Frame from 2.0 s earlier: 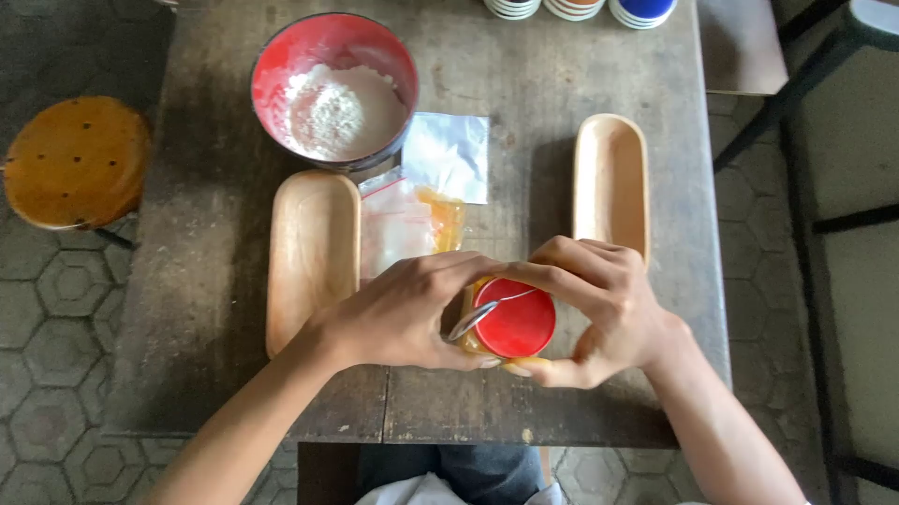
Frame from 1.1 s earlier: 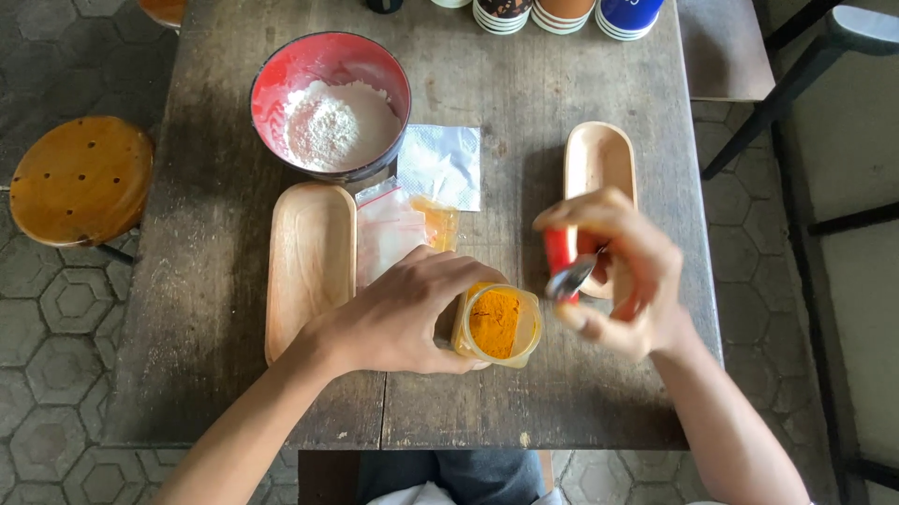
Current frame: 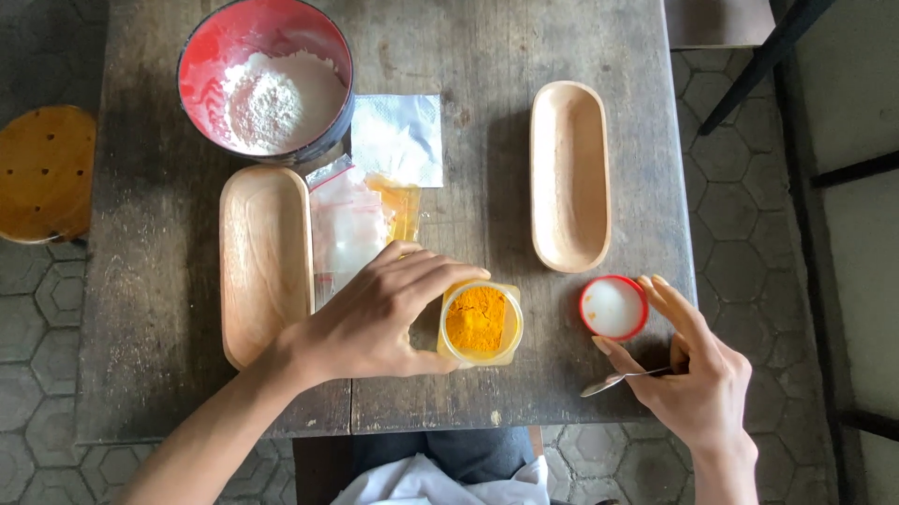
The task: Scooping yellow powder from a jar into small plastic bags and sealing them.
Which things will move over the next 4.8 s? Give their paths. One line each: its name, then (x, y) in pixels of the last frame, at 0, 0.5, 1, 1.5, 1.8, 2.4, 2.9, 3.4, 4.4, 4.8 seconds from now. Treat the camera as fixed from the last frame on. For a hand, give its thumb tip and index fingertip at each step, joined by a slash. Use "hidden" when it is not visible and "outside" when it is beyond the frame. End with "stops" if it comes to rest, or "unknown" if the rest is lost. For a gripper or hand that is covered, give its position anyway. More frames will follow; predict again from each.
clear jar of yellow powder: (479, 323) (479, 304) (466, 273) (482, 271) (485, 271) (490, 270) (479, 256) (488, 237) stops
red jar lid: (612, 307) (584, 306) stops
long metal spoon: (646, 373) (619, 289) (578, 256) (632, 251) (555, 277) (532, 253) (535, 242) stops
left hand: (460, 365)/(485, 279) (483, 351)/(465, 258) (477, 323)/(434, 239) (469, 321)/(443, 230) (473, 318)/(453, 231) (470, 313)/(459, 222) (418, 267)/(389, 192) (417, 268)/(398, 205) (379, 248)/(388, 229) (373, 253)/(382, 227)
right hand: (608, 337)/(658, 284) (625, 319)/(648, 280) (561, 283)/(529, 268) (613, 216)/(604, 276) (509, 258)/(529, 297) (509, 247)/(521, 231) (465, 301)/(489, 180) (447, 399)/(449, 375) (401, 325)/(389, 295) (398, 332)/(384, 289)

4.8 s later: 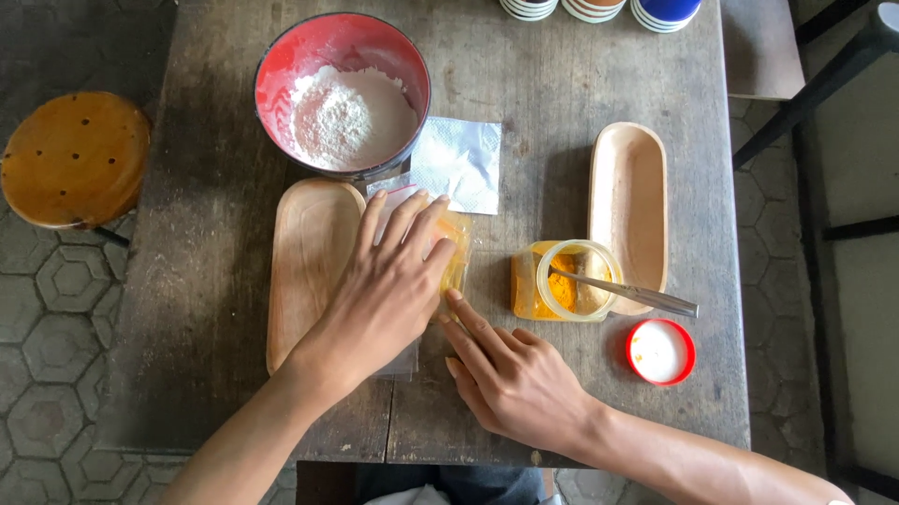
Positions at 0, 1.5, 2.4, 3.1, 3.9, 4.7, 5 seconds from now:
small yellow-stained zip bag: (452, 288) (469, 307) (446, 311) (450, 322) (500, 365) (491, 381) (498, 362)
wide oval wooden tray: (313, 274) (313, 274) (313, 274) (331, 289) stops
left hand: (428, 277)/(441, 253) (459, 271)/(449, 230) (380, 211)/(352, 208) (315, 243)/(303, 231) (507, 413)/(539, 307) (499, 392)/(513, 336) (489, 354)/(493, 343)
right hand: (450, 363)/(441, 317) (460, 354)/(467, 332) (465, 362)/(476, 346) (445, 360)/(458, 355) (514, 360)/(511, 362) (515, 369)/(507, 355) (476, 391)/(481, 367)

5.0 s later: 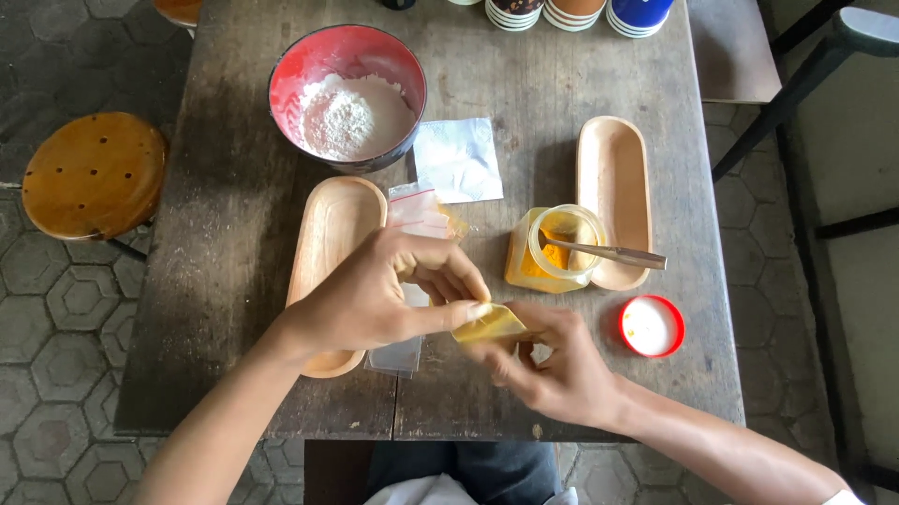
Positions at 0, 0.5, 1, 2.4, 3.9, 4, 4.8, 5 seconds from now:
small yellow-stained zip bag: (489, 327) (501, 318) (470, 333) (481, 320) (489, 310) (490, 310) (491, 311) (488, 304)
left hand: (479, 315)/(482, 305) (487, 336)/(490, 301) (491, 327)/(497, 315) (493, 311)/(506, 290) (525, 328)/(514, 272) (525, 329)/(517, 272) stops
right hand: (469, 357)/(475, 337) (493, 342)/(491, 344) (509, 322)/(511, 330) (525, 312)/(521, 325) (531, 302)/(521, 306) (532, 303)/(522, 306) (536, 303)/(527, 310) (576, 313)/(555, 303)

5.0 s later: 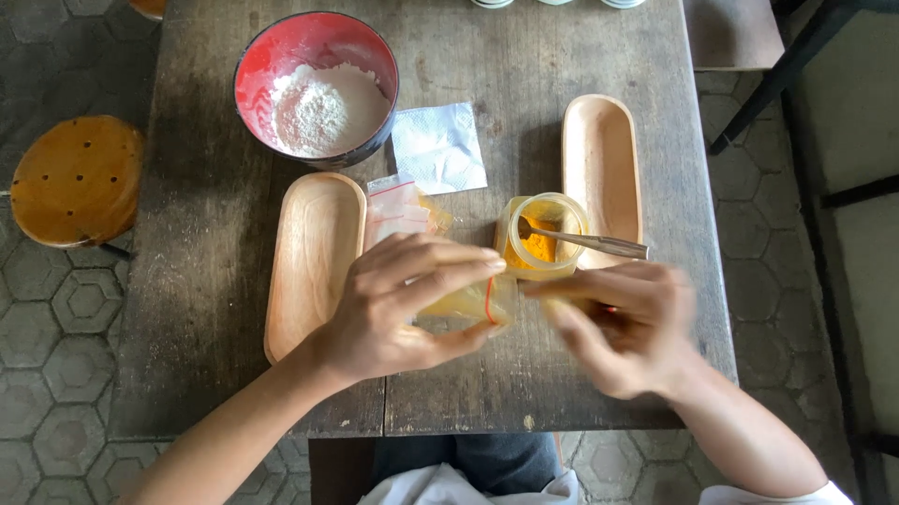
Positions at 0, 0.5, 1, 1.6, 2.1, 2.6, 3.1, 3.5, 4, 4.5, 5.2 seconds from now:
clear jar of yellow powder: (541, 236) (541, 236) (529, 271) (522, 303) stops
long metal spoon: (582, 240) (582, 240) (565, 275) (567, 291) (527, 257) (542, 273) (580, 257) (593, 266) (548, 269) (622, 236) (657, 230)
small yellow-stained zip bag: (464, 300) (461, 274) (467, 295) (470, 311) (468, 321) (465, 314) (462, 321) (457, 306) (458, 309) (453, 296) (463, 293)
left hand: (501, 325)/(497, 270) (487, 305)/(482, 240) (493, 337)/(495, 264) (495, 362)/(507, 284) (492, 371)/(510, 291) (491, 363)/(508, 288) (490, 368)/(501, 296) (488, 351)/(494, 277) (493, 353)/(499, 282) (490, 339)/(486, 265) (493, 325)/(490, 264)
right hand: (554, 307)/(535, 295) (627, 276)/(595, 171) (525, 326)/(534, 216) (564, 298)/(553, 279) (518, 242)/(535, 265) (547, 258)/(542, 268) (618, 215)/(586, 243) (630, 228)/(603, 245) (558, 239)/(550, 257) (675, 179)/(635, 224) (743, 164)/(688, 204)

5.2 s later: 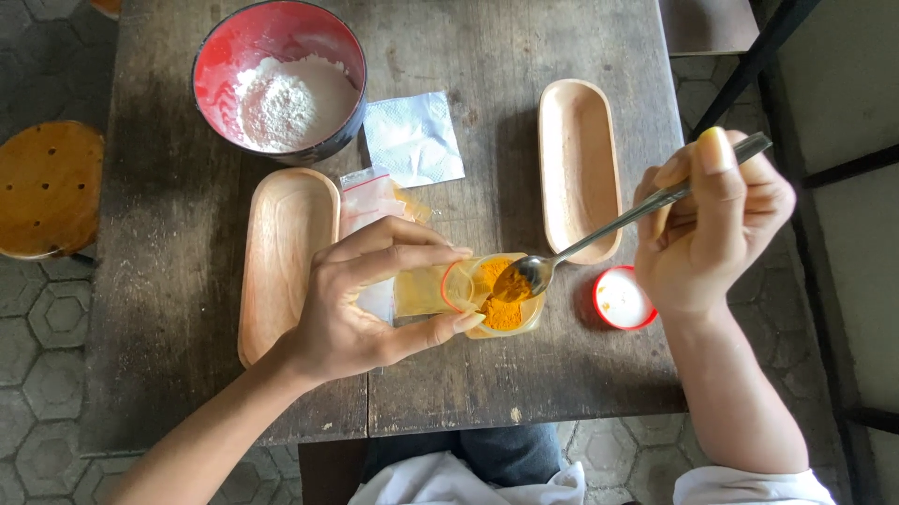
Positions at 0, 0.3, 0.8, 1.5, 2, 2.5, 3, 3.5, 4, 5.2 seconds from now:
long metal spoon: (632, 215) (674, 198) (635, 211) (566, 280) (528, 358) (548, 352) (590, 312) (617, 276) (643, 234) (645, 252)
small yellow-stained zip bag: (437, 288) (436, 298) (436, 298) (425, 290) (432, 287) (427, 282) (436, 285) (439, 287) (440, 287) (448, 304)
left hand: (469, 319)/(463, 257) (474, 332)/(462, 259) (479, 327)/(466, 260) (472, 314)/(458, 249) (470, 320)/(457, 251) (467, 314)/(453, 245) (473, 315)/(465, 255) (474, 313)/(468, 250) (474, 321)/(465, 254) (477, 338)/(468, 272)
right hand: (715, 143)/(663, 187) (781, 127)/(714, 164) (725, 144)/(671, 185) (640, 268)/(606, 300) (591, 431)/(574, 409) (623, 432)/(596, 398) (691, 350)/(641, 324) (743, 292)/(720, 277) (781, 208)/(720, 215) (734, 218)/(689, 251)

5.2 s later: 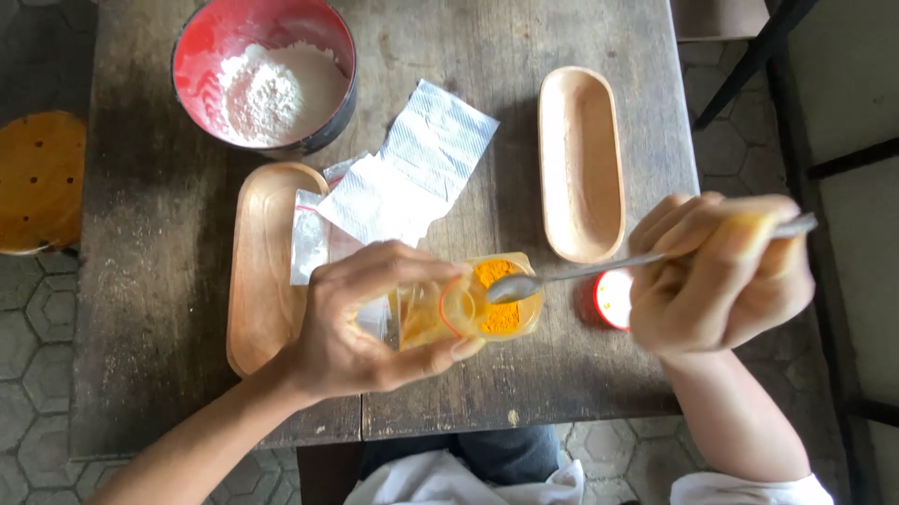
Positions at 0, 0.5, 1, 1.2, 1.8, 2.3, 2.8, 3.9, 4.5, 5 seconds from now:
long metal spoon: (646, 258) (535, 280) (536, 261) (560, 247) (572, 243) (607, 224) (629, 212) (620, 219) (596, 226) (569, 271)
left hand: (468, 347)/(459, 278) (471, 347)/(459, 280) (469, 348)/(460, 283) (472, 349)/(460, 285) (473, 351)/(463, 284) (467, 350)/(453, 282) (470, 348)/(457, 283) (475, 331)/(457, 266) (475, 327)/(456, 263) (474, 323)/(454, 259)
right hand: (742, 224)/(693, 257) (555, 265)/(538, 271) (556, 221)/(532, 250) (594, 191)/(562, 229) (620, 174)/(584, 220) (681, 146)/(636, 199) (718, 132)/(661, 185) (719, 141)/(666, 179) (671, 164)/(628, 205) (642, 251)/(614, 256)

